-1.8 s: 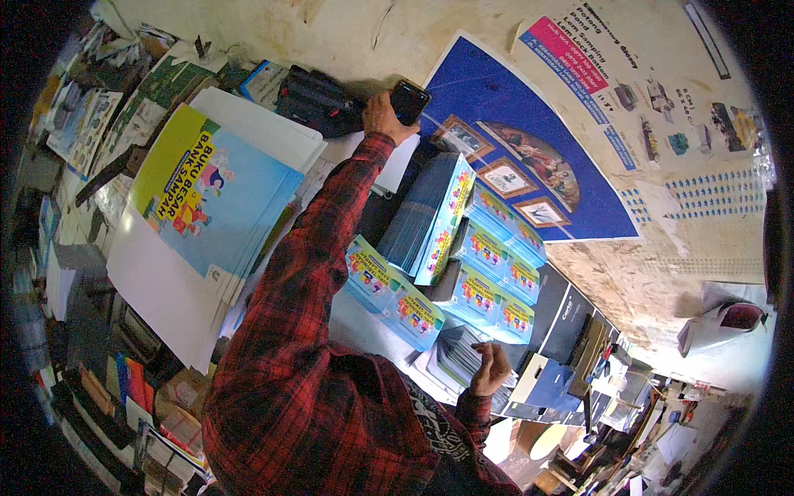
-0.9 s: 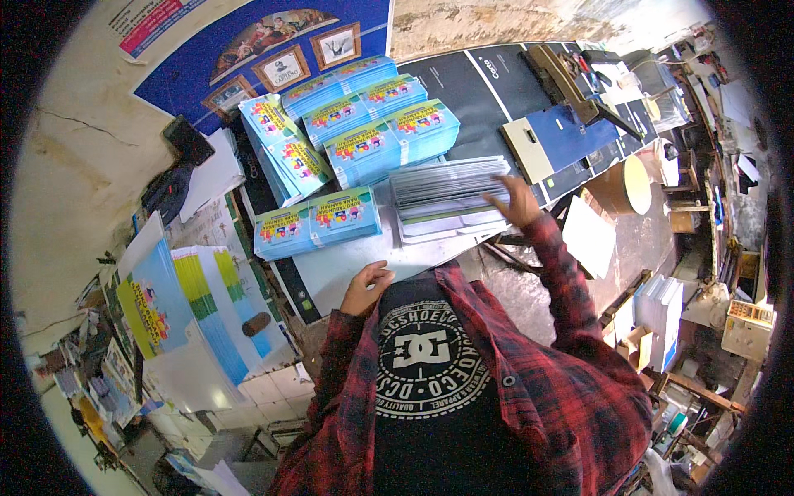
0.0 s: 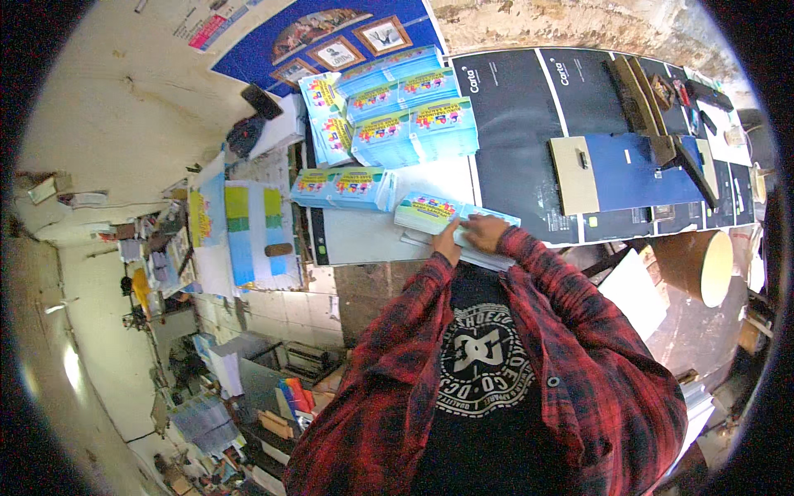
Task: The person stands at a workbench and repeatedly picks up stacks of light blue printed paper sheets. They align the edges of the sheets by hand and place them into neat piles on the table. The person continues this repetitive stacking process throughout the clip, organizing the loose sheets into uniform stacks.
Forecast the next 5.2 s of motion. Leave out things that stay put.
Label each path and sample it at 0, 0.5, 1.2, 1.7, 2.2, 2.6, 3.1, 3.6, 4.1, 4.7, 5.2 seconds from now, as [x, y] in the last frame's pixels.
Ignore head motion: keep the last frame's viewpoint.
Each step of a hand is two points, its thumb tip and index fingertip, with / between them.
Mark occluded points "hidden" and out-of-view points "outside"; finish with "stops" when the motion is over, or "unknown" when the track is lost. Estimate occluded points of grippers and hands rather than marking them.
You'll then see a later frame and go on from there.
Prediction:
thin stack of light blue printed booklets: [457, 224] [491, 209] [471, 217] [463, 211] [458, 209] [456, 210] [454, 209] [456, 213] [451, 216] [460, 213] [461, 208]
left hand: [464, 233]/[458, 219] [495, 226]/[493, 214] [446, 216]/[453, 215] [420, 217]/[428, 211] [430, 207]/[442, 211] [423, 217]/[431, 212] [426, 212]/[435, 211] [437, 213]/[437, 211] [429, 223]/[431, 215] [439, 213]/[445, 214] [441, 208]/[443, 207]
right hand: [464, 240]/[465, 220] [496, 209]/[499, 208] [464, 220]/[473, 213] [488, 213]/[497, 194] [464, 212]/[484, 213] [478, 213]/[483, 201] [468, 213]/[490, 213] [462, 214]/[485, 206] [472, 215]/[484, 195] [461, 216]/[487, 197] [463, 217]/[492, 196]

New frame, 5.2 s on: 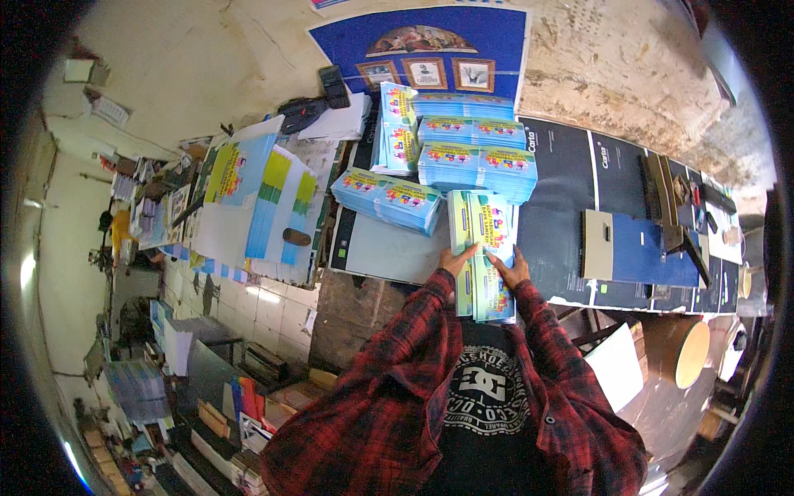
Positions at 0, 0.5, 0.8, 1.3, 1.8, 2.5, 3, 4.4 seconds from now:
left hand: [476, 246]/[474, 247] [447, 252]/[452, 252] [461, 253]/[464, 249] [451, 246]/[460, 247] [456, 248]/[464, 251] [461, 252]/[465, 251] [463, 248]/[465, 250] [451, 256]/[456, 255]
right hand: [491, 260]/[517, 248] [495, 261]/[515, 247] [497, 258]/[513, 238] [505, 260]/[519, 240] [501, 257]/[518, 237] [505, 258]/[521, 246] [495, 256]/[501, 258] [498, 257]/[514, 239]

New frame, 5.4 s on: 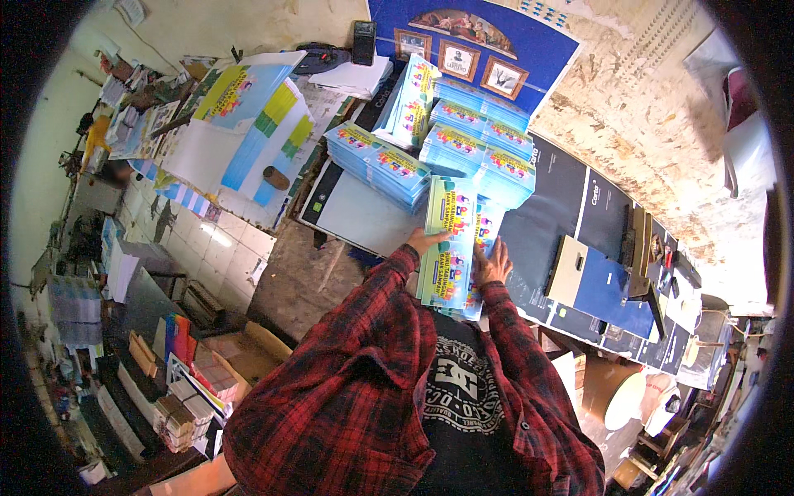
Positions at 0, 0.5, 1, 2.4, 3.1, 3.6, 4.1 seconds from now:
left hand: [449, 235]/[451, 233] [448, 227]/[447, 234] [459, 240]/[460, 237] [456, 261]/[442, 238] [442, 246]/[448, 235] [440, 254]/[444, 224] [435, 258]/[445, 232]
right hand: [477, 260]/[475, 245] [471, 247]/[475, 246] [478, 247]/[494, 239] [472, 261]/[483, 254] [463, 259]/[464, 241] [480, 271]/[494, 246] [439, 261]/[454, 237]

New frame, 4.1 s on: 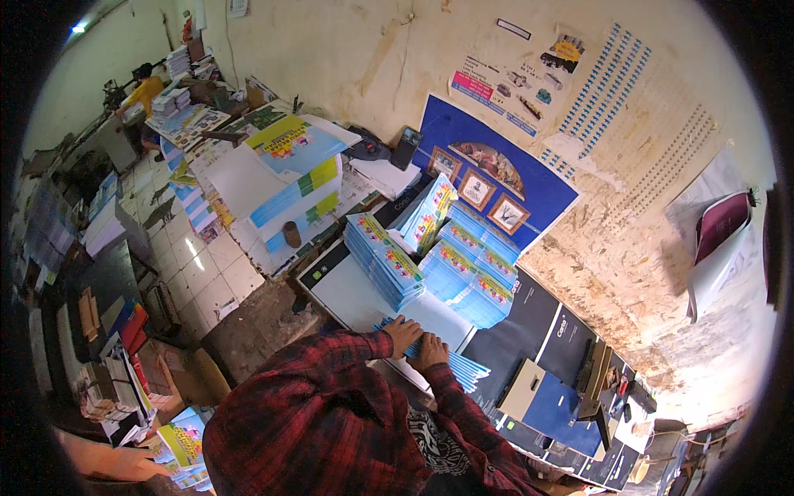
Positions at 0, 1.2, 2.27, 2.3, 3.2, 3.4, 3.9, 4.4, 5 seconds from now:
thin stack of light blue printed booklets: [434, 352] [422, 355] [426, 352] [427, 353] [421, 343] [416, 344] [426, 351] stops
left hand: [404, 353]/[419, 333] [377, 344]/[392, 333] [387, 350]/[388, 309] [385, 349]/[388, 309] [389, 339]/[399, 320] [386, 340]/[393, 324] [383, 338]/[390, 328] stops
right hand: [407, 356]/[426, 339] [461, 378]/[469, 368] [454, 380]/[481, 360] [454, 380]/[480, 359] [448, 364]/[456, 347] [441, 368]/[452, 343] [402, 349]/[408, 336] [459, 380]/[470, 367] [465, 384]/[472, 374]

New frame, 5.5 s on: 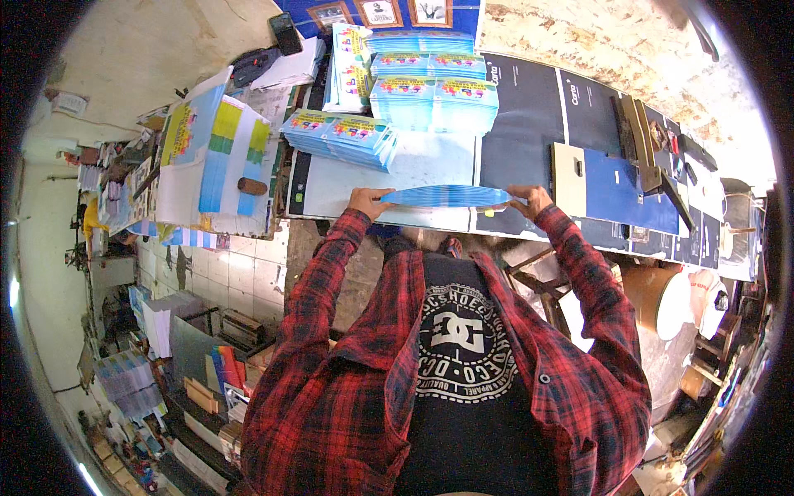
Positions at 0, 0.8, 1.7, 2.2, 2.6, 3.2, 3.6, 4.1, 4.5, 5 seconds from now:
thin stack of light blue printed booklets: [447, 196] [449, 187] [442, 167] [335, 120] [350, 131] [363, 131] hidden hidden hidden hidden
thick stack of light blue printed booklets: [340, 139] [340, 139] [340, 139] [340, 139] [340, 139] [359, 143] [347, 144] [351, 155] [333, 188] [366, 164]
left hand: [392, 206]/[393, 190] [429, 207]/[424, 163] [406, 187]/[405, 165] [353, 133]/[355, 135] [373, 139]/[367, 163] [370, 137]/[363, 155] [348, 141]/[358, 147] [361, 161]/[366, 162] [343, 205]/[341, 199] [358, 191]/[362, 150]
right hand: [510, 202]/[508, 189] [499, 214]/[504, 194] [506, 193]/[528, 181] [347, 117]/[369, 103] [365, 132]/[378, 109] [401, 155]/[409, 135] [456, 169]/[463, 157] [372, 141]/[378, 125] [344, 161]/[353, 165] [416, 181]/[415, 182]

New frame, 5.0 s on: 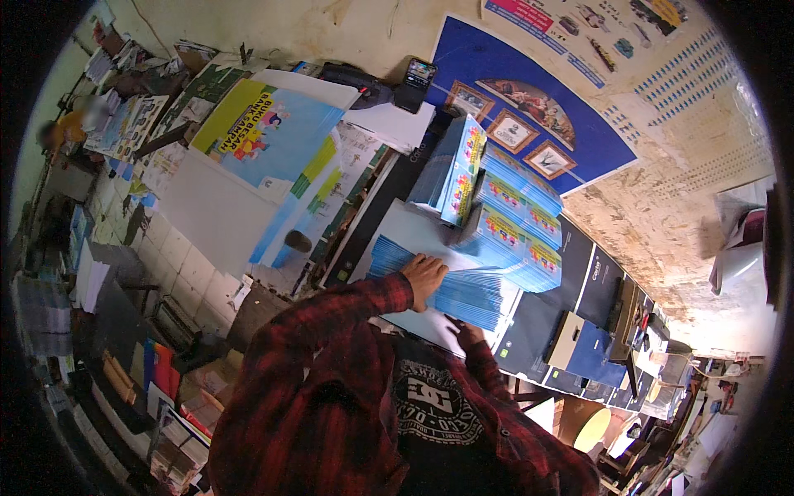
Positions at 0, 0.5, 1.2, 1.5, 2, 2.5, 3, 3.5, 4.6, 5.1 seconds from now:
left hand: [419, 306]/[441, 270] [420, 313]/[450, 265] [422, 305]/[449, 270] [446, 304]/[446, 255] [437, 277]/[435, 240] [406, 224]/[409, 233] [391, 240]/[409, 236] [364, 255]/[384, 248] [412, 226]/[398, 232] [438, 222]/[421, 191]
right hand: [463, 310]/[455, 305] [442, 289]/[466, 260] [446, 310]/[463, 274] [439, 323]/[464, 276] [449, 323]/[465, 275] [502, 286]/[489, 283] [510, 299]/[495, 285] [516, 307]/[493, 292] [494, 281]/[493, 282] [450, 278]/[460, 275]

